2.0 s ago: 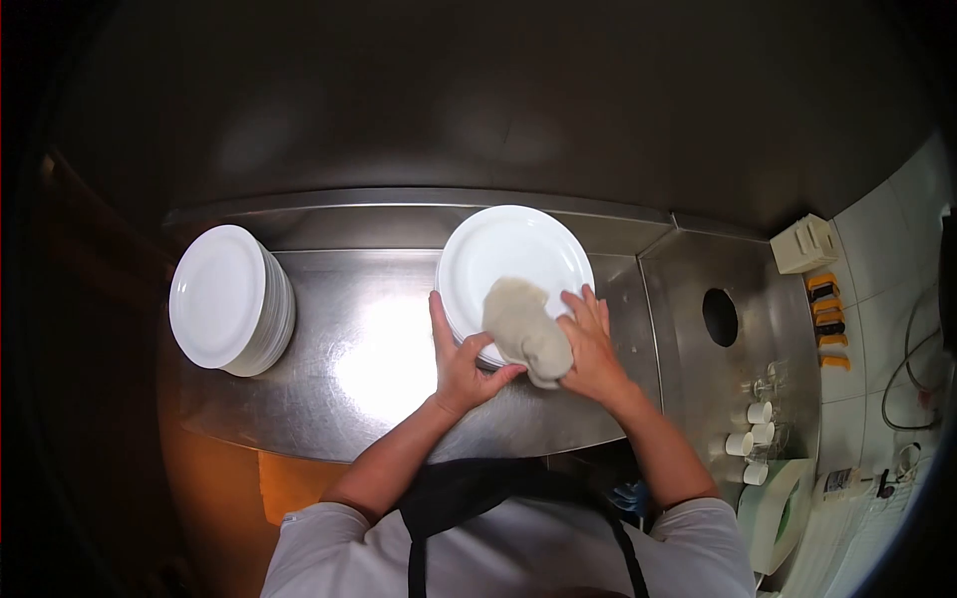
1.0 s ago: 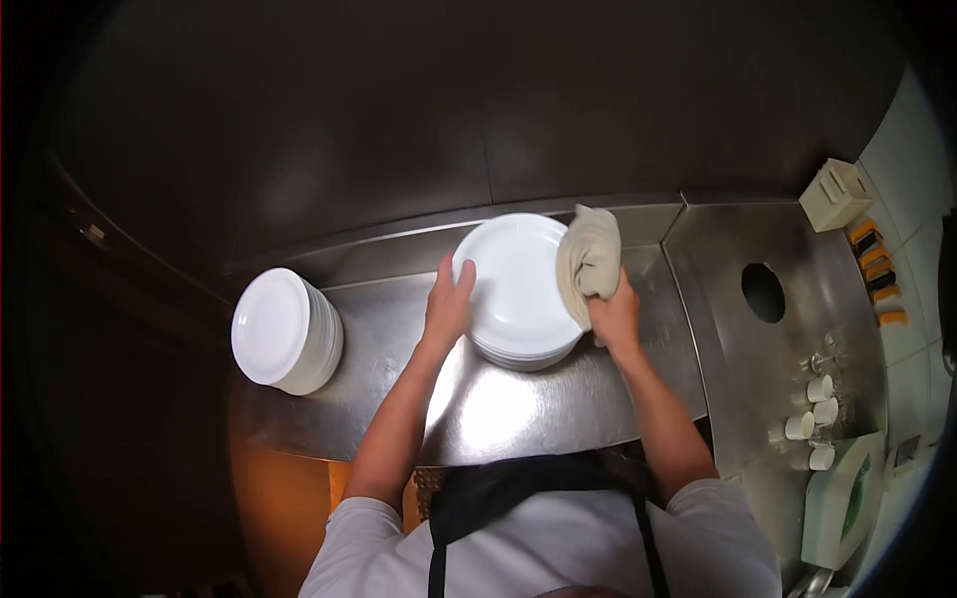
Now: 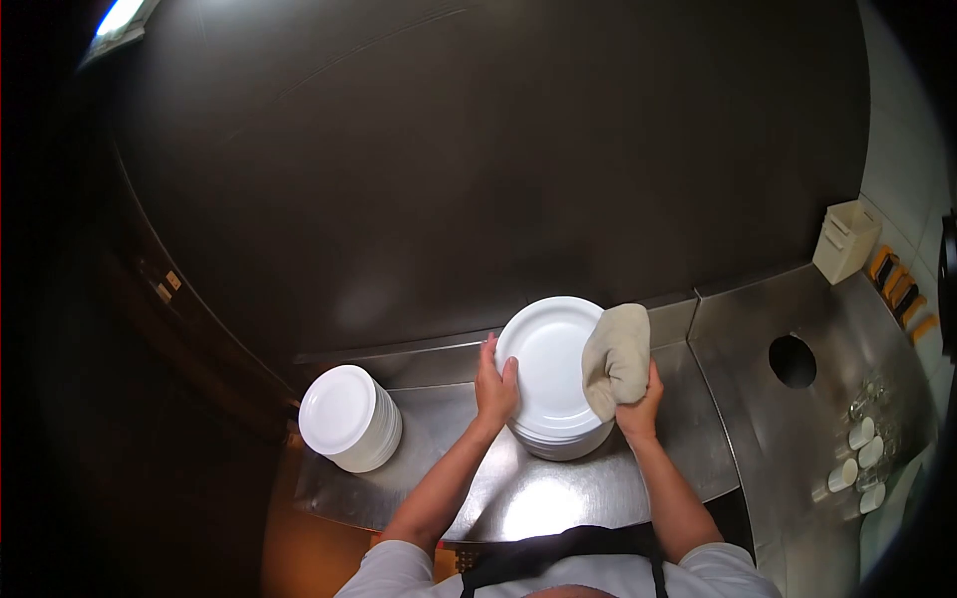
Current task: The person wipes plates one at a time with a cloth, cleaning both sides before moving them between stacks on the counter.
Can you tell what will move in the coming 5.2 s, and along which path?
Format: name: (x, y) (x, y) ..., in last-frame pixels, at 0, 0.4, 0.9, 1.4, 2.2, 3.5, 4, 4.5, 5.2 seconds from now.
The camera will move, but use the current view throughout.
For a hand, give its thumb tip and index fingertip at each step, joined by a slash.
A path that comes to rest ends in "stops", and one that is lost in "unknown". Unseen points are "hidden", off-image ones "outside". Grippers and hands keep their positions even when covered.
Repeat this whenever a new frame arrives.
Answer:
beige cloth: (618, 357) (539, 396) (451, 466) (422, 481) (527, 362) (578, 352) (534, 431) (514, 378) (588, 365)
white plate: (561, 365) (491, 376) (427, 450) (413, 418) (446, 368) (339, 407) stops
white plate: hidden (594, 373) (594, 373) (594, 373) (594, 373) (594, 373) (594, 373) (594, 373) (560, 381)
left hand: (511, 359)/(494, 341) (442, 342)/(462, 345) (454, 414)/(482, 425) (447, 419)/(472, 436) (378, 404)/(362, 368) (324, 434)/(303, 440) (495, 422)/(480, 407) (496, 396)/(502, 383) (522, 358)/(502, 350)
right hand: (611, 376)/(631, 348) (530, 429)/(546, 383) (435, 486)/(436, 439) (412, 487)/(415, 452) (505, 378)/(524, 358) (579, 360)/(589, 334) (561, 453)/(535, 421) (525, 399)/(517, 367) (604, 364)/(611, 339)

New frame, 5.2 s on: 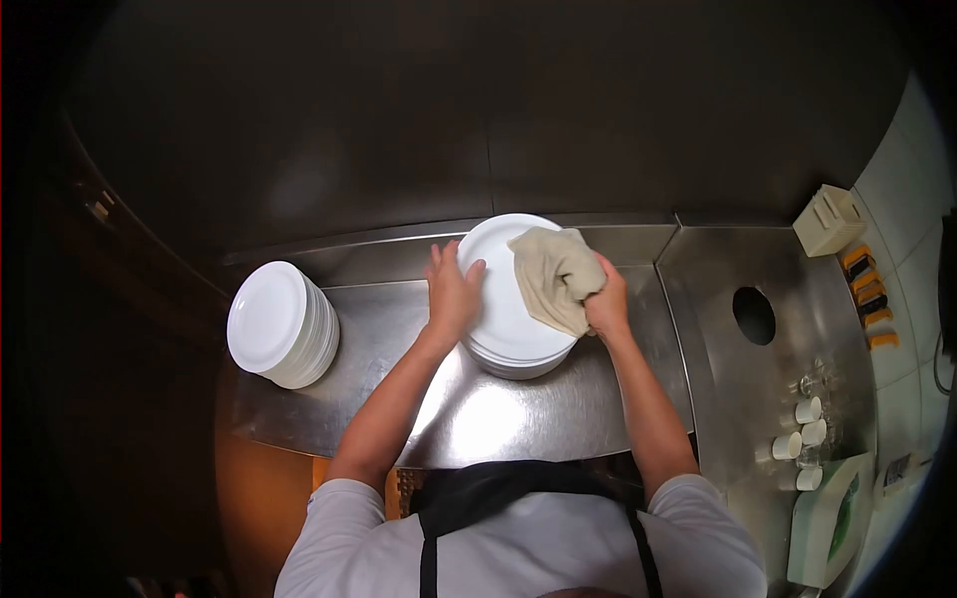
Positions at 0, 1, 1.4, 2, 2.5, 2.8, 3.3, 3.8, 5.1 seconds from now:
beige cloth: (556, 277) (401, 382) (436, 373) (430, 271) (434, 188) (483, 271) (528, 255) (531, 255) (441, 360)
white plate: (516, 287) (282, 386) (316, 367) (316, 306) (281, 353) (251, 343) (266, 316) stops
white plate: hidden (474, 311) (474, 311) (474, 311) (474, 311) (474, 311) (474, 311) (474, 311) (400, 302)
left hand: (482, 260)/(458, 247) (369, 310)/(396, 312) (319, 280)/(343, 300) (307, 352)/(304, 323) (265, 387)/(245, 364) (241, 372)/(226, 364) (245, 353)/(224, 363) (420, 344)/(410, 314) (406, 268)/(433, 273)
right hand: (575, 278)/(585, 251) (381, 437)/(370, 379) (389, 417)/(387, 378) (408, 293)/(427, 249) (445, 220)/(462, 186) (497, 256)/(496, 208) (503, 297)/(519, 238) (524, 296)/(524, 251) (459, 438)/(443, 358)

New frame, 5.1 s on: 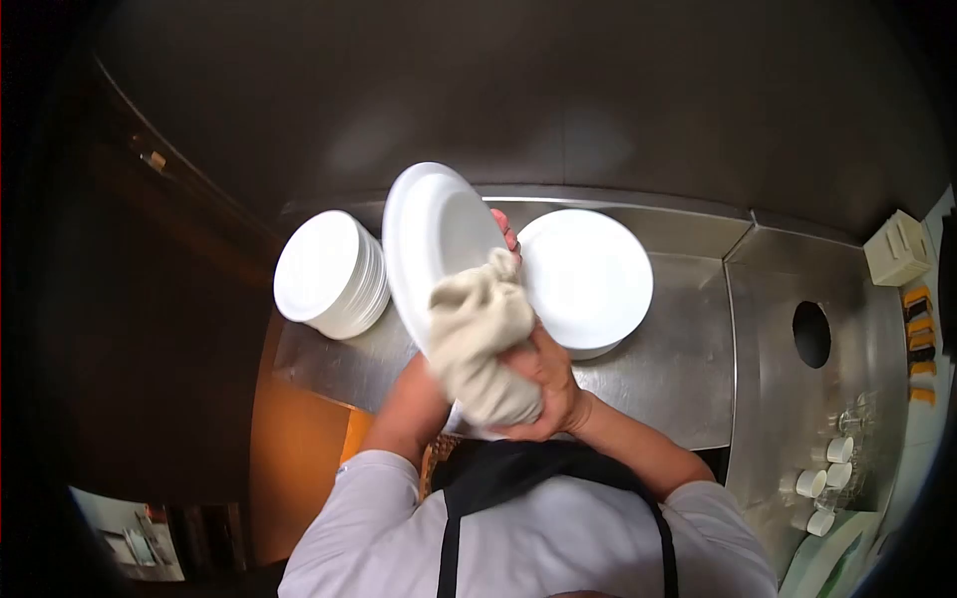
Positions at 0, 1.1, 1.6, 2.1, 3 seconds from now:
beige cloth: (483, 338) (384, 248) (382, 257) (474, 259) (379, 257)
white plate: (449, 269) (418, 363) (407, 350) (434, 250) (430, 328)
left hand: (460, 233)/(490, 240) (389, 296)/(432, 299) (382, 299)/(428, 306) (365, 201)/(363, 220) (357, 358)/(365, 321)
right hand: (489, 421)/(485, 337) (379, 337)/(396, 270) (370, 358)/(391, 278) (438, 304)/(491, 242) (412, 288)/(370, 239)

